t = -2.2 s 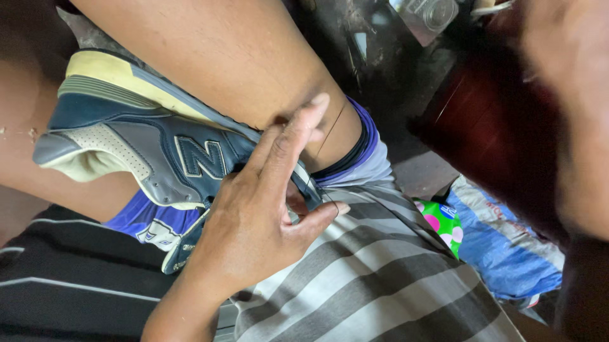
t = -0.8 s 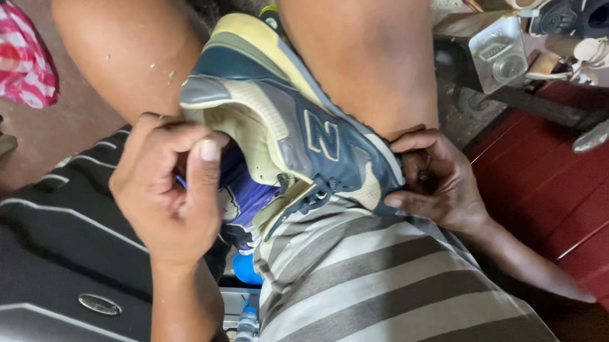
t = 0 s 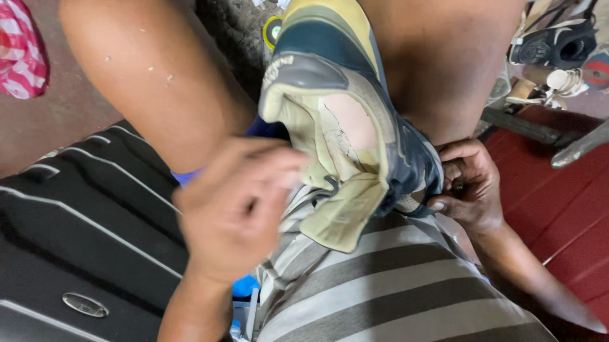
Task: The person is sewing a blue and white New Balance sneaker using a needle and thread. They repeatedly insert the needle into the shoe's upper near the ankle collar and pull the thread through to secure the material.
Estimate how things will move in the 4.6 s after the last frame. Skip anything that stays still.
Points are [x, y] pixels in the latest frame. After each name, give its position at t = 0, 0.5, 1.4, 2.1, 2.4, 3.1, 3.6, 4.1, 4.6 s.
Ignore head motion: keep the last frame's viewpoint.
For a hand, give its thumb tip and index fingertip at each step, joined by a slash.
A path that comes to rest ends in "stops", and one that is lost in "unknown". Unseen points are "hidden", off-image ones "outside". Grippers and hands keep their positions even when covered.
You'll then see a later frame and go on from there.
blue and grey New Balance sneaker: [350, 123] [305, 127] [299, 126] [271, 128] [277, 128] [310, 129] [305, 104] [314, 171] [293, 158]
stitching awl needle: [439, 184] [429, 184] [433, 188] hidden hidden hidden hidden [543, 162] [412, 248]
black sewing thread: [344, 147] hidden hidden [209, 132] [213, 131] [432, 146] [480, 101] [482, 156] [441, 114]
left hand: [290, 162]/[292, 148] [281, 161]/[272, 158] [307, 186]/[303, 162] [303, 180]/[303, 161] [302, 197]/[306, 176] [317, 198]/[320, 161] [385, 198]/[372, 186] [323, 269]/[327, 206] [286, 238]/[294, 182]
right hand: [431, 202]/[442, 157] [391, 212]/[405, 164] [397, 213]/[406, 165] [426, 221]/[412, 161] [465, 182]/[451, 180] [389, 198]/[409, 199] [463, 162]/[452, 174] [559, 138]/[526, 152] [433, 240]/[422, 232]

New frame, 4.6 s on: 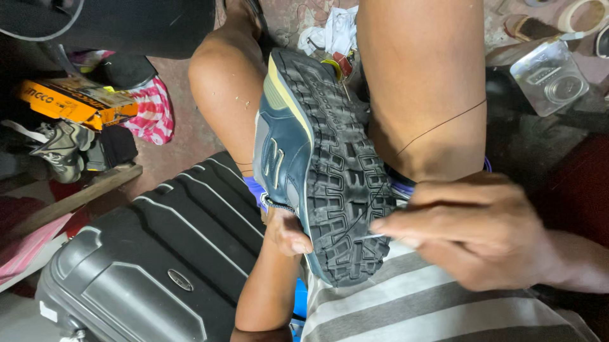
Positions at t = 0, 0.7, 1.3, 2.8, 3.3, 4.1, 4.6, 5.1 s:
blue and grey New Balance sneaker: [319, 171] [308, 158] [309, 137] [303, 147] [296, 146] [303, 134] [319, 133] [318, 128]
stitching awl needle: [381, 237] [366, 223] [403, 190] [403, 188] [403, 188] hidden hidden hidden
black sewing thread: [440, 126] [440, 126] [440, 126] [440, 126] [440, 126] [396, 114] [408, 123] [412, 119]
left hand: [307, 238]/[317, 191] [335, 241]/[329, 190] [372, 212]/[362, 187] [354, 230]/[373, 210] [329, 208]/[356, 202] [256, 163]/[252, 162] [313, 179]/[312, 162] [286, 151]/[296, 158]
right hand: [407, 234]/[384, 220] [413, 237]/[379, 216] [438, 213]/[406, 185] [421, 214]/[407, 192] [422, 202]/[414, 197] [422, 195]/[415, 186] [444, 193]/[428, 180] [441, 194]/[425, 185]

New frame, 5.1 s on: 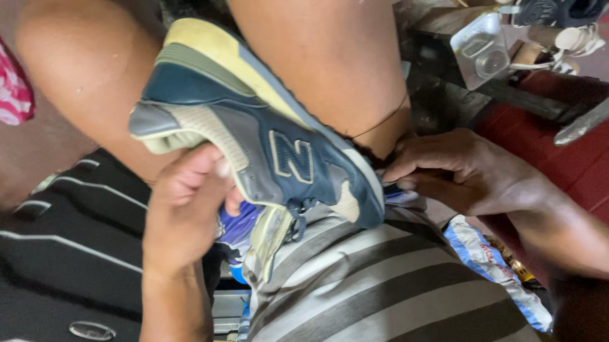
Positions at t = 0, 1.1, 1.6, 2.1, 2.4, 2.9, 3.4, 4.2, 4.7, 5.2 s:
blue and grey New Balance sneaker: [262, 133] [236, 140] [229, 135] [223, 140] [222, 139] [229, 141] [249, 135] [242, 129] [245, 128] [244, 137]
stitching awl needle: hidden hidden hidden hidden hidden [418, 164] [413, 177] [404, 204] [404, 166] hidden
black sewing thread: [381, 121] [367, 119] [365, 118] [369, 120] [370, 119] [378, 170] [383, 113] [391, 111] [392, 165] [389, 151]
left hand: [227, 171]/[241, 176] [286, 182]/[286, 151] [260, 196]/[259, 160] [240, 203]/[238, 167] [245, 208]/[240, 168] [193, 190]/[187, 182] [397, 187]/[398, 170] [389, 216]/[414, 133] [385, 243]/[397, 122] [383, 237]/[396, 122]
right hand: [406, 188]/[389, 181] [388, 187]/[377, 174] [388, 183]/[375, 175] [375, 196]/[401, 180] [377, 191]/[416, 164] [410, 170]/[458, 158] [409, 200]/[422, 176] [427, 214]/[429, 216] [411, 143]/[426, 140] unknown

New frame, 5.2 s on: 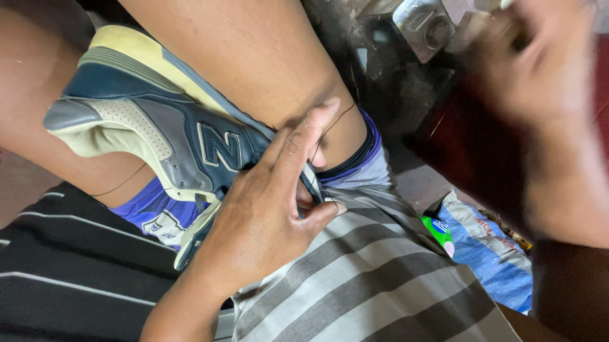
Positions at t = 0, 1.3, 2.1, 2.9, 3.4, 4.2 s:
blue and grey New Balance sneaker: [188, 131] [190, 128] [190, 127] [225, 139] [241, 134] [205, 136]
stitching awl needle: hidden hidden [376, 158] [354, 165] [360, 162] [346, 181]
black sewing thread: hidden [344, 201] hidden hidden [228, 142] [313, 116]
left hand: [340, 215]/[330, 98] [352, 212]/[338, 94] [169, 186]/[171, 171] [216, 175]/[208, 162] [180, 194]/[142, 211] [138, 180]/[142, 178]

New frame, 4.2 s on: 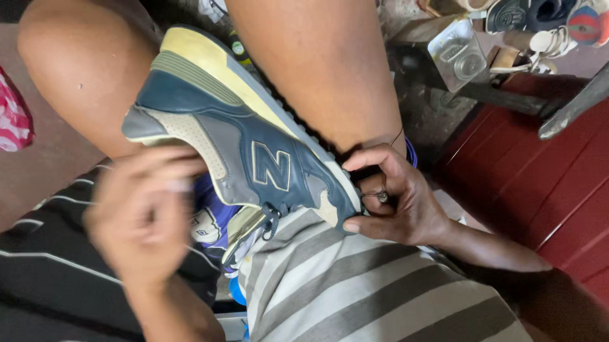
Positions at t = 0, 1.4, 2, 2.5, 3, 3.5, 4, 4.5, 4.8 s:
blue and grey New Balance sneaker: [245, 143] [218, 148] [344, 130] [290, 147] [226, 182] [246, 164] [251, 161] [243, 153] [243, 148]
stitching awl needle: [379, 197] [425, 168] hidden hidden [431, 120] [352, 208] [320, 246] [349, 221] [342, 207]
black sewing thread: [394, 141] [196, 164] [75, 329] [75, 329] [365, 175] [168, 204] stops
left hand: [177, 181]/[181, 179] [248, 217]/[249, 193] [367, 175]/[363, 157] [382, 219]/[364, 184] [249, 282]/[223, 181] [252, 260]/[240, 161] [292, 262]/[287, 176] [329, 236]/[315, 202] [333, 225]/[309, 188]
right hand: [349, 225]/[349, 167] [401, 191]/[402, 191] unknown

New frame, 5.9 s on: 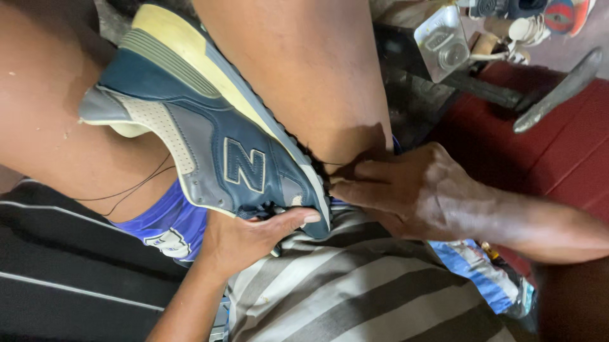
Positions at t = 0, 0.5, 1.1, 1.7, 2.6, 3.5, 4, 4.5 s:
blue and grey New Balance sneaker: [217, 133] [222, 128] [216, 135] [262, 130] [237, 138] [221, 144] [217, 140] [210, 151]
black sewing thread: [133, 188] [133, 188] [133, 188] [184, 175] [154, 186] [138, 180] [129, 177] [130, 178]
left hand: [314, 222]/[286, 192] [321, 214]/[290, 186] [319, 246]/[314, 215] [147, 209]/[150, 193] [265, 189]/[262, 168] [270, 192]/[273, 162] [262, 194]/[267, 161] [227, 208]/[228, 173]
right hand: [364, 202]/[337, 187] [351, 199]/[339, 185] [382, 208]/[366, 197] [398, 177]/[383, 174] [379, 181]/[364, 177] [372, 191]/[354, 176] [373, 191]/[353, 173] [354, 209]/[385, 186]

